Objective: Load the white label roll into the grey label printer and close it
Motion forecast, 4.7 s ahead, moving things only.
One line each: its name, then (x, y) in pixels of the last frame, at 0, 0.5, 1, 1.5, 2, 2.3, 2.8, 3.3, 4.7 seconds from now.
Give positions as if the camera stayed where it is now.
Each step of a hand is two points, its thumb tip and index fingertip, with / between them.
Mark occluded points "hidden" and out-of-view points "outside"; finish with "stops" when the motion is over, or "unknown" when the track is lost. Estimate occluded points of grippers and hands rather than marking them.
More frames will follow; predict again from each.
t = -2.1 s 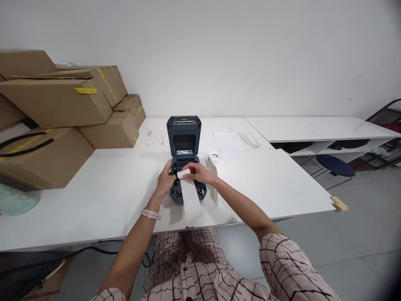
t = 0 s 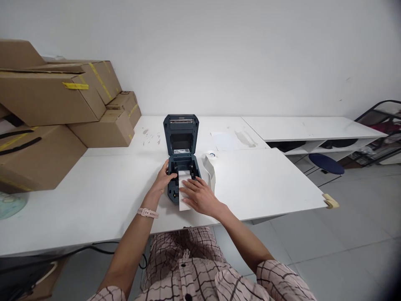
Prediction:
grey label printer with hinged lid: (183, 165) (183, 164) (183, 164) (184, 164) (184, 164) (184, 164) (184, 164) (186, 173) (185, 177)
left hand: (178, 174)/(169, 159) (177, 174)/(169, 159) (177, 175)/(169, 158) (177, 174)/(169, 159) (178, 174)/(169, 157) (179, 174)/(171, 154) (176, 171)/(167, 161) (158, 162)/(155, 156) (192, 212)/(188, 220)
right hand: (184, 200)/(179, 190) (186, 202)/(180, 194) (185, 207)/(179, 197) (186, 210)/(181, 200) (181, 208)/(178, 196) (183, 211)/(179, 197) (205, 156)/(201, 145) (206, 140)/(191, 141) (192, 188)/(186, 181)

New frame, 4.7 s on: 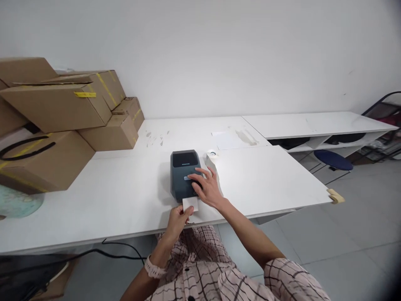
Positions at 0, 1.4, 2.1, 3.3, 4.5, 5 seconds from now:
grey label printer with hinged lid: (186, 174) (186, 168) (186, 164) stops
small narrow white paper roll: hidden (186, 168) (185, 168) (182, 156) (225, 172) (226, 180)
left hand: (194, 207)/(191, 215) (174, 174)/(169, 160) (172, 174)/(174, 159) (172, 174)/(166, 156) (174, 172)/(167, 159) (174, 173)/(167, 159)
right hand: (193, 184)/(187, 177) (187, 167)/(183, 165) (189, 169)/(184, 168) (189, 160)/(181, 155) (224, 174)/(222, 164) (209, 156)/(206, 147)

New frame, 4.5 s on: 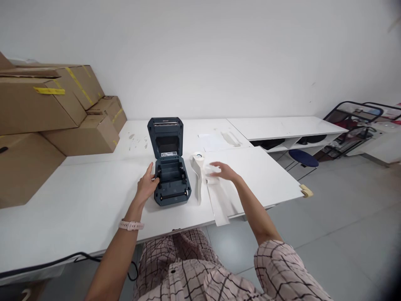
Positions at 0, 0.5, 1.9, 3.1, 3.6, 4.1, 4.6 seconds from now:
grey label printer with hinged lid: (170, 167) (171, 168) (170, 166) (172, 179) (172, 177) (171, 180) (171, 181)
small narrow white paper roll: (211, 175) (212, 183) stops
large wide white label roll: (198, 160) (199, 155) (170, 174) hidden hidden hidden hidden
left hand: (159, 178)/(152, 163) (159, 178)/(151, 164) (158, 178)/(153, 167) (162, 184)/(152, 179) (163, 187)/(157, 180) (179, 223)/(177, 231) (156, 205)/(155, 203)
right hand: (210, 177)/(208, 166) (195, 160)/(191, 151) (165, 202)/(161, 192) (181, 183)/(190, 168) (182, 185)/(190, 172) (177, 193)/(170, 185) (171, 191)/(168, 185)

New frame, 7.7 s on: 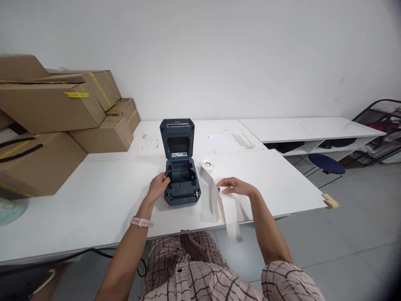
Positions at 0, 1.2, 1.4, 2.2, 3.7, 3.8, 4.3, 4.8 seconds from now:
grey label printer with hinged lid: (180, 166) (181, 168) (180, 167) (180, 180) (181, 178) (181, 177) (180, 169) (180, 169)
small narrow white paper roll: (224, 189) (179, 180) (178, 179) hidden hidden (180, 180) stops
right hand: (224, 192)/(219, 188) (180, 202)/(173, 197) (180, 208)/(173, 201) (192, 179)/(191, 167) (199, 187)/(201, 171) (200, 179)/(202, 163) (186, 141)/(189, 129) (183, 149)/(179, 143)

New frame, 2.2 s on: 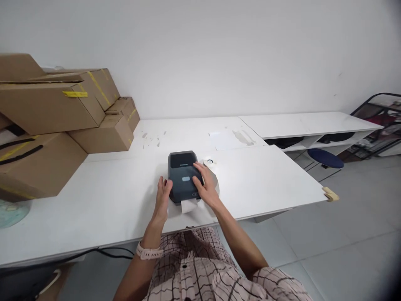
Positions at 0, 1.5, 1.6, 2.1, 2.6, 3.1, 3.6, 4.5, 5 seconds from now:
grey label printer with hinged lid: (185, 176) (185, 174) (185, 173) (183, 166) stops
small narrow white paper roll: hidden hidden (184, 177) (184, 177) (184, 177) (186, 176) (244, 180) hidden hidden
large wide white label roll: (210, 163) (210, 163) (210, 163) (210, 163) (210, 163) (210, 163) (210, 163) (209, 161) (183, 170)
right hand: (196, 175)/(195, 163) (204, 183)/(205, 167) (205, 175)/(205, 159) (190, 138)/(192, 125) (186, 146)/(182, 140) (185, 178)/(178, 178) (244, 184)/(237, 175) (211, 165)/(204, 159) (185, 177)/(176, 165)

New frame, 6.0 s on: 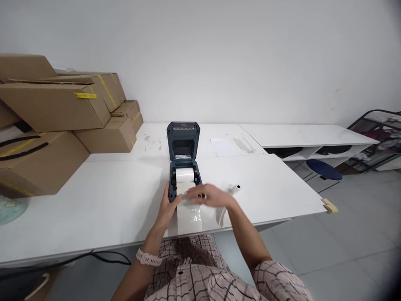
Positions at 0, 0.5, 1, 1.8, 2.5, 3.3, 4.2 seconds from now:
grey label printer with hinged lid: (184, 166) (186, 169) (187, 179) (187, 183) (187, 182) (187, 172) (185, 167)
right hand: (192, 193)/(185, 186) (203, 132)/(196, 128) (198, 188)/(204, 173) (191, 193)/(187, 183) (202, 195)/(206, 181) (202, 160)/(204, 146) (183, 184)/(174, 169)

